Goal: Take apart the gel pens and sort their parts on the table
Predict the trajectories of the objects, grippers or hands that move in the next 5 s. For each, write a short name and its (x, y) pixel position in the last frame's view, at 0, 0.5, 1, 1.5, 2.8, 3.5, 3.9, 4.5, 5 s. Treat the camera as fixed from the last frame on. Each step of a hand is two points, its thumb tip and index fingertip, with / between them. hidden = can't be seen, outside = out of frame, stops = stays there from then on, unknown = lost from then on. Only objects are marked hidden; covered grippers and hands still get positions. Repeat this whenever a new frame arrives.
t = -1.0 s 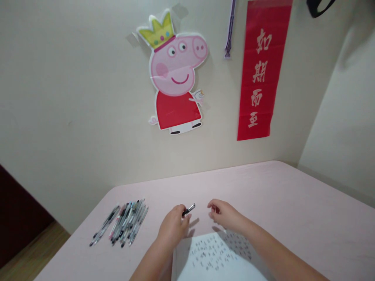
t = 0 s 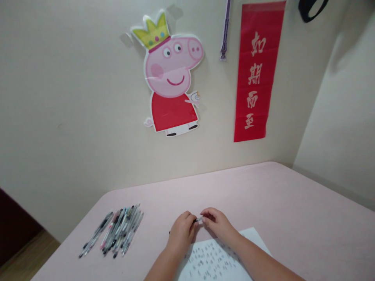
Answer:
clear pen cap with black clip: (200, 219) (200, 220) (200, 219) (200, 221) (200, 219) (210, 208) hidden hidden hidden
left hand: (196, 222)/(198, 225) (199, 221)/(200, 225) (196, 223)/(198, 227) (197, 223)/(199, 227) (197, 223)/(199, 215) (194, 220)/(198, 220) (193, 222)/(200, 219) (195, 223)/(201, 225) (196, 223)/(201, 225)
right hand: (202, 219)/(200, 217) (203, 220)/(200, 220) (201, 220)/(197, 217) (202, 221)/(198, 221) (204, 218)/(200, 216) (216, 211)/(212, 210) (206, 214)/(202, 213) (204, 221)/(202, 225) (203, 219)/(201, 225)

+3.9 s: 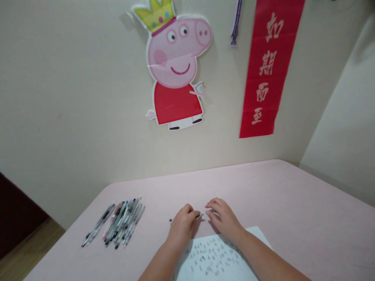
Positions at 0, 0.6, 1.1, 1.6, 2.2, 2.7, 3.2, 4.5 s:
clear gel pen barrel with black grip: (186, 219) (189, 219) (189, 219) (189, 220) (188, 219) (182, 216) (184, 215) (200, 219)
small conical pen tip: (202, 215) (204, 218) (204, 217) (204, 218) (206, 216) (210, 210) hidden (208, 211)
thin gel pen refill: hidden hidden hidden hidden hidden (199, 212) (202, 213) (213, 207)
left hand: (195, 218)/(202, 215) (197, 219)/(203, 221) (198, 219)/(203, 221) (197, 219)/(201, 224) (197, 219)/(202, 222) (189, 216)/(196, 215) (191, 217)/(198, 217) (207, 227)/(209, 228)
right hand: (208, 211)/(204, 210) (207, 217)/(204, 221) (205, 215)/(203, 222) (205, 214)/(202, 219) (207, 219)/(204, 218) (212, 212)/(208, 212) (206, 215)/(200, 212) (220, 205)/(214, 206)

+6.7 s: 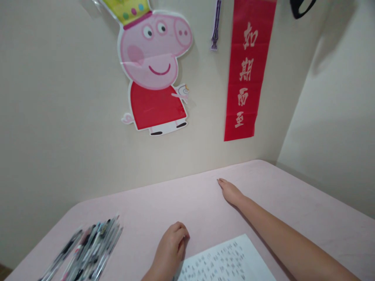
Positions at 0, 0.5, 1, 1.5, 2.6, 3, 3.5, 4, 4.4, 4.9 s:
left hand: (184, 237)/(190, 242) (183, 239)/(190, 242) (182, 240)/(190, 243) (182, 239)/(190, 241) (182, 239)/(190, 243) (182, 240)/(191, 242) (180, 242)/(188, 245) (178, 238)/(186, 237) (131, 232)/(129, 230) (116, 238)/(119, 237)
right hand: (225, 188)/(217, 180) (223, 182)/(218, 174) (227, 177)/(222, 171) (224, 184)/(219, 179) (226, 180)/(221, 175) (206, 202)/(202, 196) (192, 249)/(183, 231) (194, 248)/(183, 232) stops

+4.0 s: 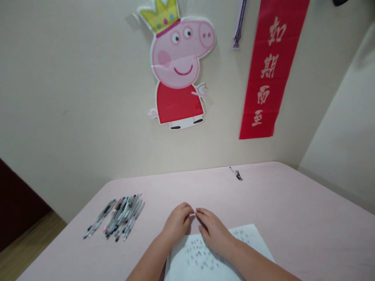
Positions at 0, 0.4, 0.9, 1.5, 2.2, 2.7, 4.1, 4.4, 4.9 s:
translucent gray gel pen barrel: hidden hidden (141, 213) (188, 210) (192, 218) (192, 218) (187, 211) stops
translucent gray pen cap: hidden hidden (147, 205) (196, 202) (203, 210) (203, 209) (203, 211) (206, 210) (202, 211)
left hand: (190, 216)/(197, 217) (152, 206)/(150, 204) (141, 207)/(142, 208) (193, 207)/(194, 209) (197, 217)/(196, 219) (198, 216)/(197, 219) (191, 214)/(195, 215) stops
right hand: (202, 227)/(194, 213) (203, 226)/(194, 215) (203, 225)/(194, 215) (201, 210)/(198, 203) (206, 204)/(200, 205) (207, 203)/(201, 203) (204, 208)/(207, 215) (203, 211)/(205, 212) (204, 210)/(205, 212)

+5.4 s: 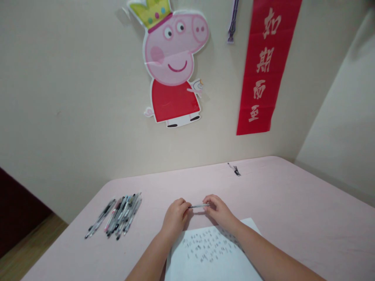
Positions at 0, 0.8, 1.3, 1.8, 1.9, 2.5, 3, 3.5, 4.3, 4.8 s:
translucent gray gel pen barrel: (182, 208) (178, 205) (174, 204) (174, 203) (173, 203) (177, 205) (175, 206) (179, 209) stops
black ink pen refill: hidden (193, 202) (188, 202) (188, 201) (187, 201) (193, 205) (204, 202) (212, 195) stops
left hand: (190, 209)/(193, 210) (183, 207)/(191, 204) (176, 208)/(184, 204) (178, 207)/(185, 203) (177, 207)/(184, 203) (181, 209)/(189, 206) (178, 208)/(183, 208) (180, 206)/(184, 209) (179, 210)/(184, 212) (177, 215)/(177, 201)
right hand: (206, 208)/(204, 205) (208, 201)/(207, 201) (212, 200)/(210, 200) (211, 201)/(209, 200) (211, 201)/(210, 200) (209, 201)/(204, 196) (208, 202)/(205, 203) (215, 197)/(212, 197) (217, 196)/(214, 195) (214, 199)/(209, 197)

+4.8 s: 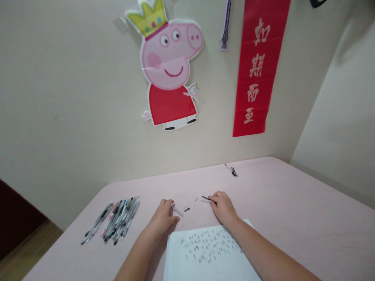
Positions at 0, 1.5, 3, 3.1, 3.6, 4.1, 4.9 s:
translucent gray gel pen barrel: (176, 210) (189, 208) hidden hidden hidden hidden (220, 171)
black ink pen refill: (209, 198) (191, 202) hidden hidden hidden hidden (224, 171)
left hand: (175, 218)/(175, 204) (184, 212)/(191, 209) (180, 206)/(185, 205) (181, 205)/(185, 206) stops
right hand: (212, 201)/(207, 199) (190, 217)/(189, 201) (218, 183)/(212, 176) (220, 179)/(215, 173) (221, 173)/(216, 168) (221, 175)/(215, 168) (203, 208)/(200, 198)

